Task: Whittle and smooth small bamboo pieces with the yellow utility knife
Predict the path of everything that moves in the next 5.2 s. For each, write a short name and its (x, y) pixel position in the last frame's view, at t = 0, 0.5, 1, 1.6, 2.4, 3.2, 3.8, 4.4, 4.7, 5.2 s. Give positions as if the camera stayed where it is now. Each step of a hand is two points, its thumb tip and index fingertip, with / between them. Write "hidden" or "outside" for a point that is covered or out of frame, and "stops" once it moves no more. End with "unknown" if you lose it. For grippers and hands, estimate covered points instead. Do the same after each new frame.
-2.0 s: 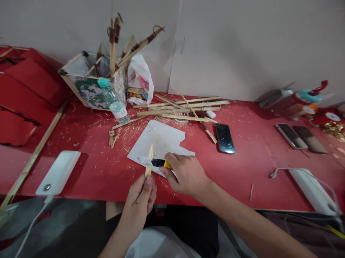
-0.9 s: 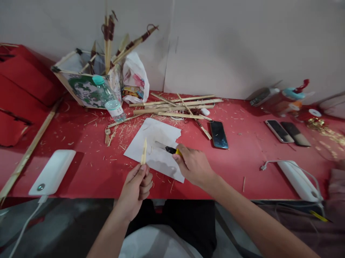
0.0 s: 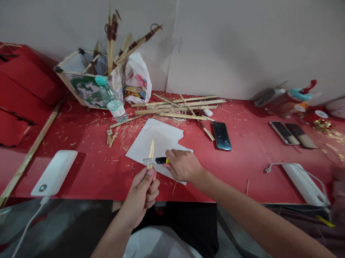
yellow utility knife: (167, 161) (157, 152) (161, 158) (154, 152) (189, 138) (199, 136) stops
pointed bamboo piece: (150, 165) (143, 161) (144, 163) (140, 164) (140, 170) (175, 177) (164, 143) (163, 141) (163, 142) (167, 146)
left hand: (155, 169)/(151, 181) (150, 166)/(145, 174) (149, 166)/(145, 177) (144, 167)/(140, 177) (144, 175)/(146, 184) (169, 188)/(173, 182) (164, 135)/(163, 139) (158, 135)/(160, 137) (158, 135)/(157, 134) (156, 132)/(156, 132)
right hand: (162, 163)/(168, 158) (156, 151)/(161, 146) (159, 159)/(162, 154) (151, 157)/(156, 151) (185, 139)/(190, 137) (170, 180)/(163, 182) (166, 148)/(164, 153) (164, 144)/(164, 151) (164, 143)/(163, 150) (164, 145)/(161, 139)

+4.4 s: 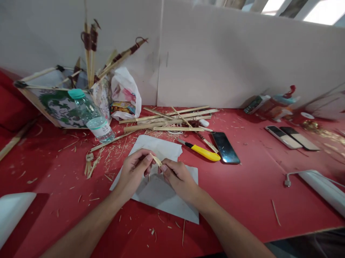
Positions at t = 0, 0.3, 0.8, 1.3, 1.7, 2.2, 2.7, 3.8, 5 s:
pointed bamboo piece: (159, 163) (159, 163) (164, 168) (163, 167) (157, 164) (161, 172) (159, 168) (164, 181) (161, 180)
left hand: (152, 156)/(155, 157) (151, 155)/(151, 154) (148, 152)/(149, 152) (146, 154)/(148, 151) (147, 162)/(150, 157) stops
right hand: (160, 167)/(161, 177) (160, 165)/(160, 176) (161, 168)/(156, 159) (165, 170)/(158, 162) (167, 171)/(159, 164) (172, 183)/(162, 168) (172, 181)/(163, 171) (176, 195)/(165, 176) (173, 197)/(163, 178)

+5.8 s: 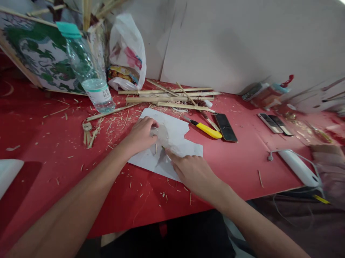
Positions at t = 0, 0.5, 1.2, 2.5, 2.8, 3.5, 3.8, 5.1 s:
pointed bamboo piece: (165, 150) (168, 157) (166, 148) (166, 150) (170, 156) (163, 146) (175, 162) (196, 149)
left hand: (153, 135)/(158, 128) (154, 135)/(158, 128) (155, 136)/(158, 128) (156, 136)/(158, 129) (156, 136)/(159, 128) (155, 136)/(158, 129) (155, 136)/(158, 129) (169, 128)/(172, 128)
right hand: (178, 164)/(168, 149) (182, 169)/(168, 152) (179, 164)/(167, 146) (176, 161)/(166, 147) (183, 168)/(170, 151) (175, 157)/(165, 144) (189, 174)/(175, 159) (187, 144)/(173, 133)

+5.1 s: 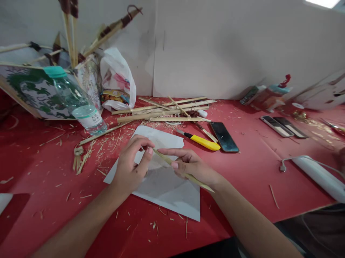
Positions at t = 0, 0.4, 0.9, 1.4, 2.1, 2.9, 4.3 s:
pointed bamboo piece: (181, 169) (164, 155) (153, 143) (151, 143) (151, 144) (149, 142) (154, 143)
left hand: (152, 148)/(155, 148) (142, 139)/(142, 142) (127, 131)/(128, 137) (126, 131)/(125, 135) (126, 131)/(126, 136) (122, 129)/(121, 134) (156, 147)/(155, 145)
right hand: (171, 165)/(158, 152) (173, 162)/(158, 155) (180, 155)/(164, 147) (183, 157)/(166, 145) (182, 156)/(167, 146) (182, 149)/(178, 140) (170, 158)/(169, 148)

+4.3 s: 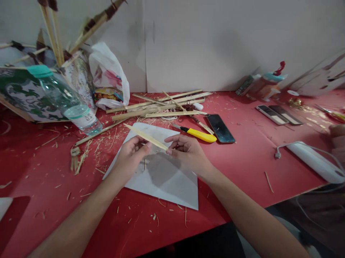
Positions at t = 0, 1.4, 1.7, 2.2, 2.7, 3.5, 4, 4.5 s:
pointed bamboo piece: (150, 138) (148, 152) (156, 157) (159, 164) (158, 166) (162, 162) (173, 165) (162, 163)
left hand: (152, 142)/(151, 140) (141, 144)/(147, 147) (155, 149)/(158, 152) (149, 143)/(151, 145) (149, 142)/(150, 147) (146, 140)/(146, 145) stops
right hand: (166, 152)/(165, 143) (162, 168)/(152, 159) (157, 166)/(162, 169) (159, 169)/(171, 174) (158, 169)/(165, 174) (162, 162)/(154, 161) (165, 150)/(155, 148) (159, 165)/(155, 158)

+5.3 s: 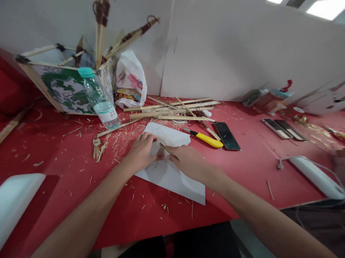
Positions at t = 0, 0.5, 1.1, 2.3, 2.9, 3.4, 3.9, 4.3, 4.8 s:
pointed bamboo piece: (164, 147) (173, 161) (163, 145) (164, 151) (160, 143) (159, 141) (160, 142) (190, 178) (176, 160)
right hand: (172, 156)/(166, 153) (181, 166)/(172, 158) (175, 156)/(168, 154) (176, 161)/(168, 160) (168, 152)/(161, 140) (166, 145)/(164, 147) (167, 150)/(163, 148) (206, 191)/(191, 173) (184, 167)/(176, 157)

